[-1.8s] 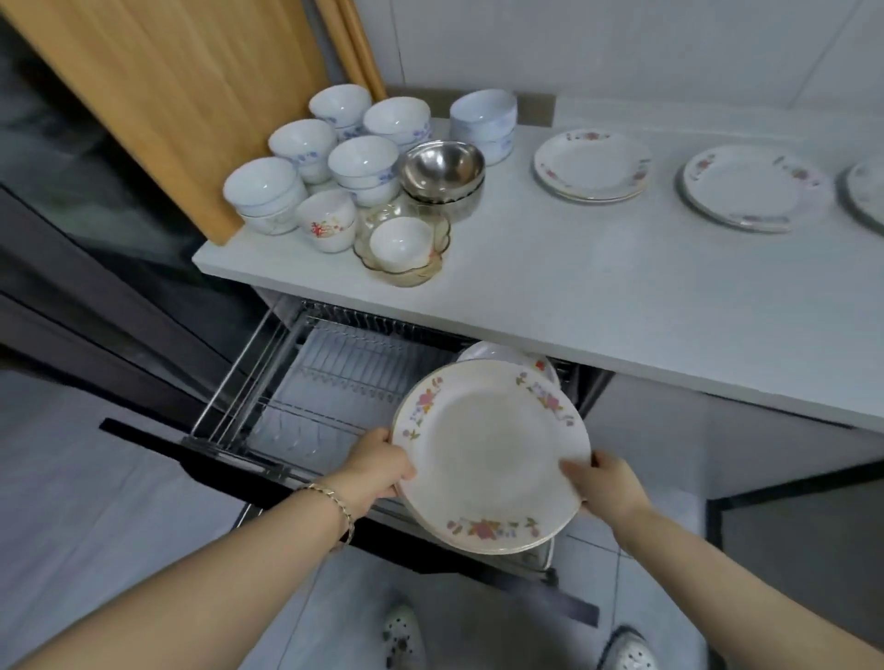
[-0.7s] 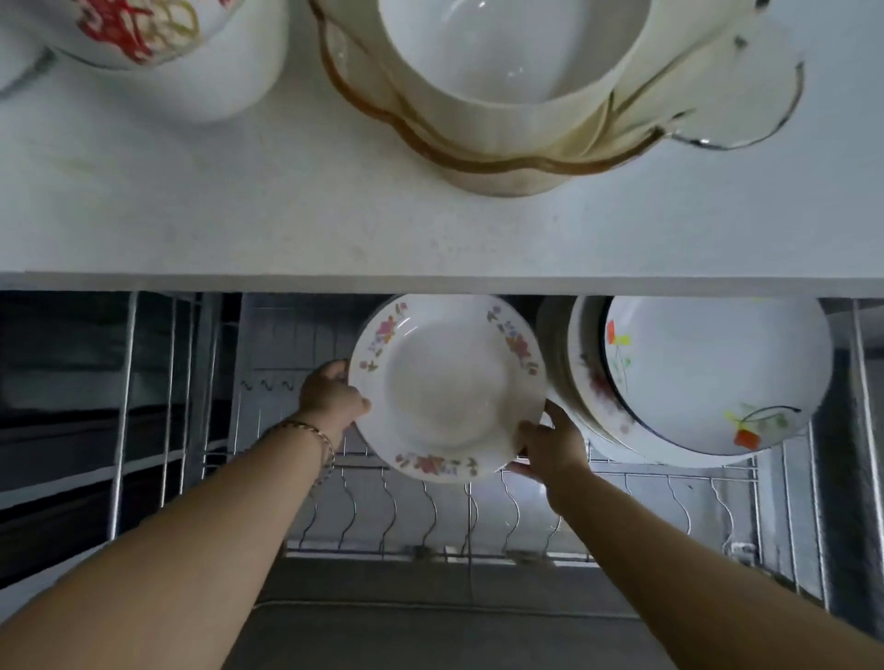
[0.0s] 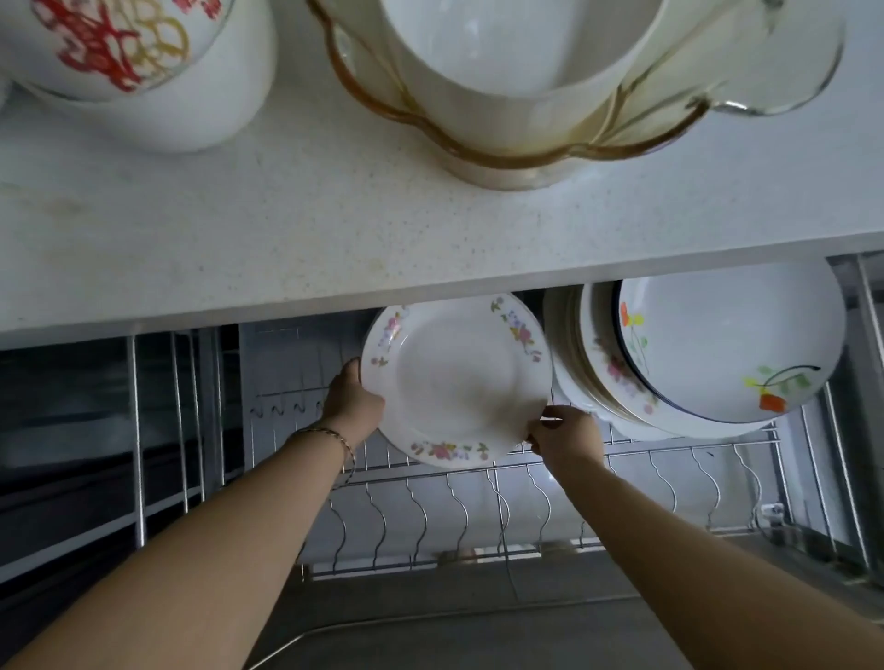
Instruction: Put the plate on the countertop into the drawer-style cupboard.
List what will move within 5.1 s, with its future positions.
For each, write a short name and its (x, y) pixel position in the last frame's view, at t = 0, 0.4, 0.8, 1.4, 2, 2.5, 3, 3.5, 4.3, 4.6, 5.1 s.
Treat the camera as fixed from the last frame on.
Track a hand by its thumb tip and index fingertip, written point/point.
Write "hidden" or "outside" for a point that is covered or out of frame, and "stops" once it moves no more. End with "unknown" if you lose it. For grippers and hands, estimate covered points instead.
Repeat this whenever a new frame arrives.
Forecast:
pink floral plates: (456, 378) (452, 346) (452, 346) (452, 346) (452, 346) (452, 346) (452, 346) (452, 346) (452, 346) (452, 346) hidden
pink floral plates: outside outside outside outside outside outside outside hidden (619, 577) (463, 441) (453, 371)
left hand: (373, 400)/(374, 371) (463, 430)/(485, 419) outside unknown
right hand: (529, 426)/(526, 420) (631, 488)/(618, 472) outside unknown

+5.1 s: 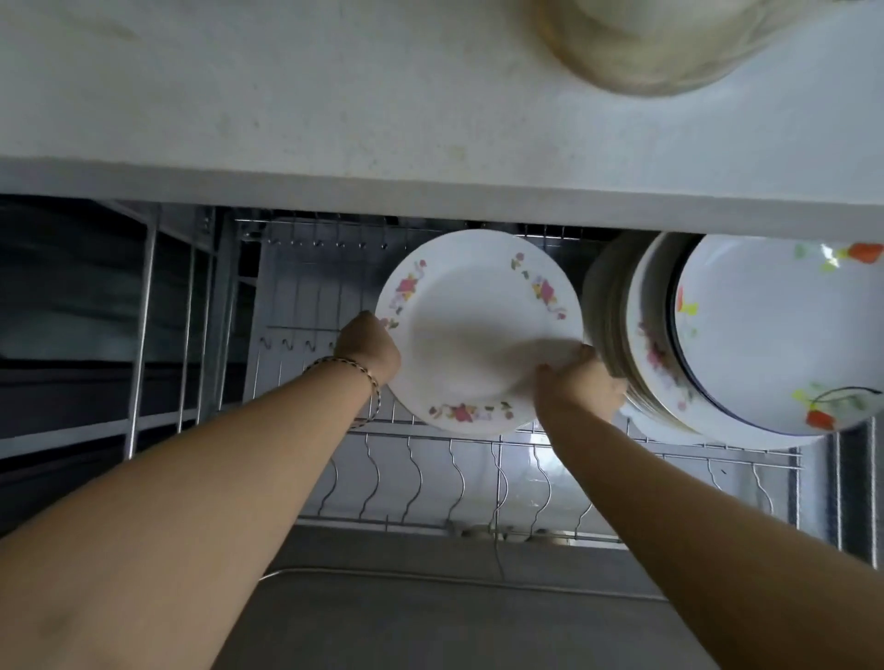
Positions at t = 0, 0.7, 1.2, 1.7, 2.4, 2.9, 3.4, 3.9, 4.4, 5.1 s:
pink floral plates: (479, 333) (482, 354) (492, 359) (508, 353) stops
left hand: (381, 353)/(370, 335) (423, 347)/(393, 333) (439, 362)/(400, 331) (531, 400)/(524, 392) unknown
right hand: (555, 366)/(577, 351) (552, 385)/(563, 376) (560, 383)/(555, 398) (643, 475)/(635, 458) unknown

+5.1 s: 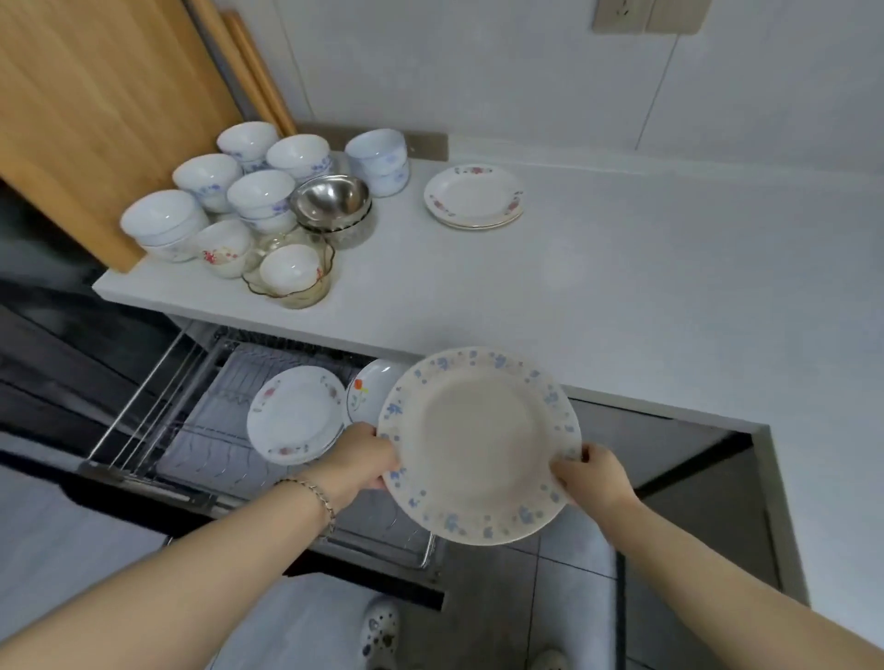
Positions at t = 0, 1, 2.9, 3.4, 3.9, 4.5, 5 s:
blue floral plates: (479, 445) (251, 417) (286, 395) stops
pink floral plates: (474, 196) (474, 196) (474, 196) (474, 196) (474, 196) (478, 199) (547, 206)
left hand: (394, 464)/(409, 450) (199, 425)/(206, 427) (445, 392)/(446, 393) (539, 319)/(549, 324) (474, 233)/(479, 230) (445, 222)/(446, 213) (508, 236)/(502, 230)
right hand: (554, 466)/(560, 471) (301, 442)/(308, 447) (515, 422)/(527, 427) (662, 340)/(658, 336) (565, 233)/(561, 248) (517, 206)/(514, 211) (599, 215)/(591, 214)

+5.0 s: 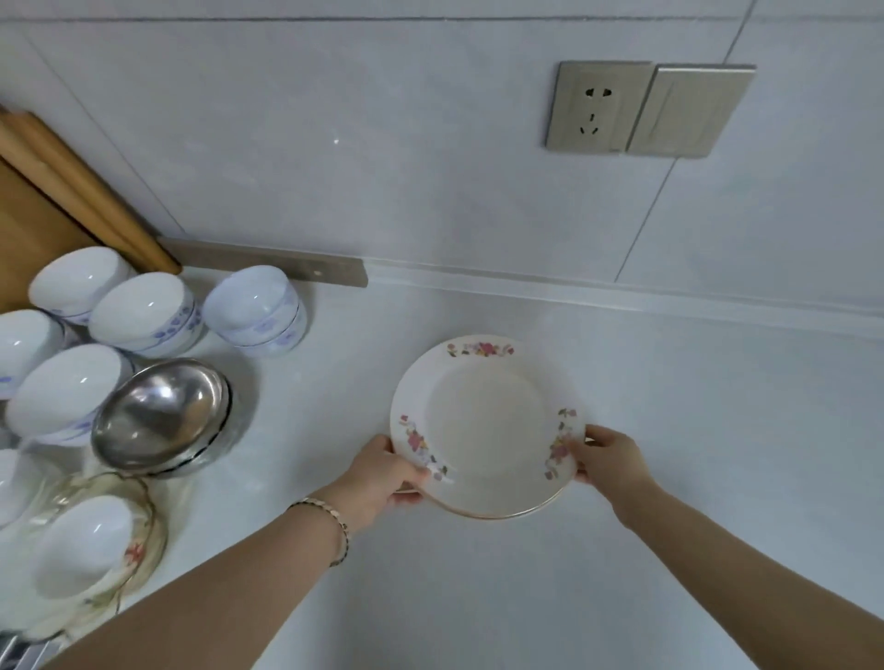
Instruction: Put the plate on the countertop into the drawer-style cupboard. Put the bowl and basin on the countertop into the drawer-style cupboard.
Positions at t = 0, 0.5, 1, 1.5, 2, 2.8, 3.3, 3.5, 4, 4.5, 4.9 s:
pink floral plates: (488, 426) outside outside outside outside outside stops
amber glass dish with small white bowl: (80, 553) (80, 553) (80, 553) (80, 553) (80, 553) (80, 553) (80, 553) (85, 549) outside (17, 645) (95, 591)
left hand: (429, 480)/(423, 456) outside outside outside outside outside/(95, 667) outside outside outside outside outside
right hand: (567, 446)/(555, 440) outside/(590, 669) outside outside outside outside (61, 625)/(131, 612) (63, 607)/(133, 576) outside outside/(50, 659) (90, 618)/(128, 610)

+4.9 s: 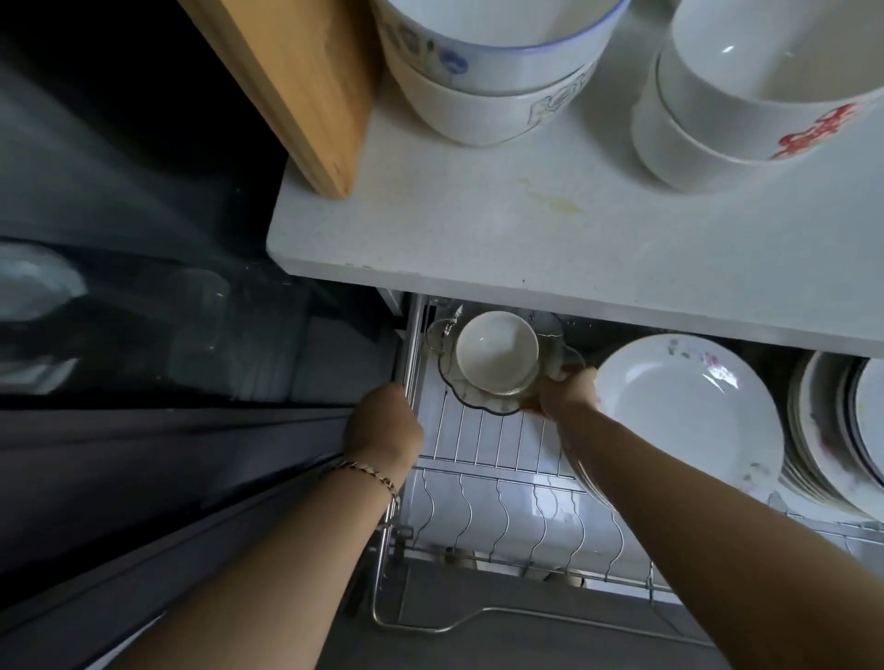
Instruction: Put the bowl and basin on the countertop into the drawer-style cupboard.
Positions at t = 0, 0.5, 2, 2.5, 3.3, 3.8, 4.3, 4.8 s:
small white bowls with red pattern: (760, 86) (760, 86) (863, 640) (724, 586) (742, 589) (736, 594) (764, 588) (764, 588)
blue-rimmed bowl stack with gray rose: (495, 58) (495, 58) (495, 58) (495, 58) (495, 58) (495, 58) (495, 58) outside
left hand: (389, 415)/(396, 417) (391, 415)/(398, 414) (872, 642)/(808, 562) (685, 558)/(676, 548) (668, 562)/(665, 552) (677, 570)/(672, 559) (652, 442)/(643, 416) (461, 11)/(446, 40)
right hand: (532, 378)/(559, 372) (543, 381)/(587, 364) outside/(871, 586) (775, 582)/(739, 543) (796, 579)/(756, 535) (789, 586)/(753, 551) (813, 521)/(762, 486) outside/(572, 22)

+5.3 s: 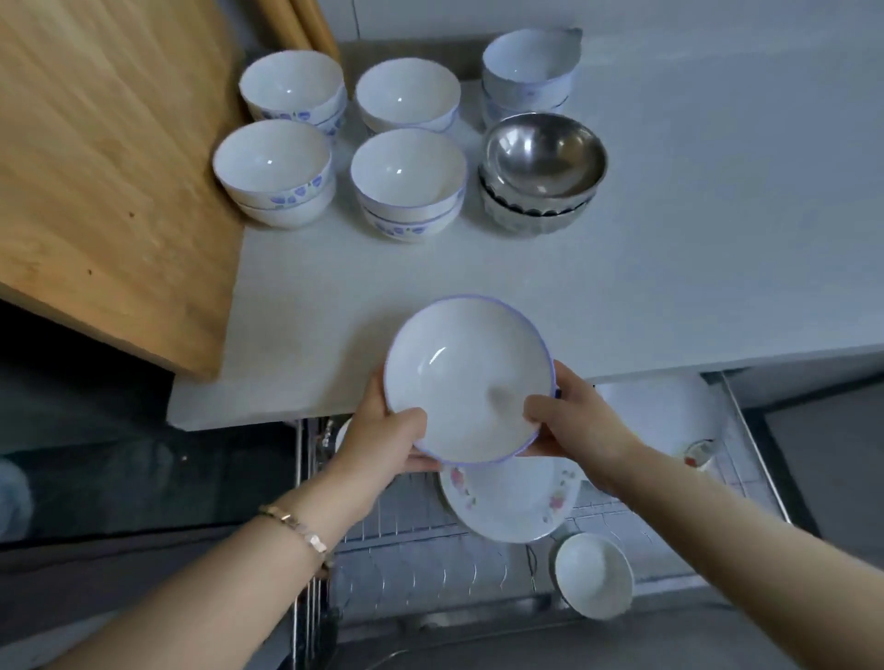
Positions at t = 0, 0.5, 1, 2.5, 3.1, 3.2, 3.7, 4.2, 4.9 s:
blue-rimmed bowl stack with gray rose: (470, 378) (756, 585) (708, 553) (720, 523) (720, 523) (720, 523) (720, 523) hidden hidden
blue-rimmed bowl stack with blue flowers: (409, 182) (409, 182) (409, 182) (409, 182) (423, 205) (439, 239) (695, 470) (770, 559) (749, 552)
left hand: (414, 424)/(415, 365) (713, 584)/(709, 527) (680, 555)/(656, 519) (466, 368)/(486, 368) (357, 337)/(367, 328) (365, 304)/(356, 297) (635, 493)/(639, 452) (714, 562)/(697, 537) (711, 573)/(675, 526)
right hand: (529, 414)/(506, 372) (793, 532)/(745, 509) (740, 512)/(714, 498) (561, 299)/(553, 309) (446, 236)/(447, 225) (477, 269)/(471, 254) (759, 482)/(720, 443) (794, 508)/(740, 476) (757, 507)/(715, 483)

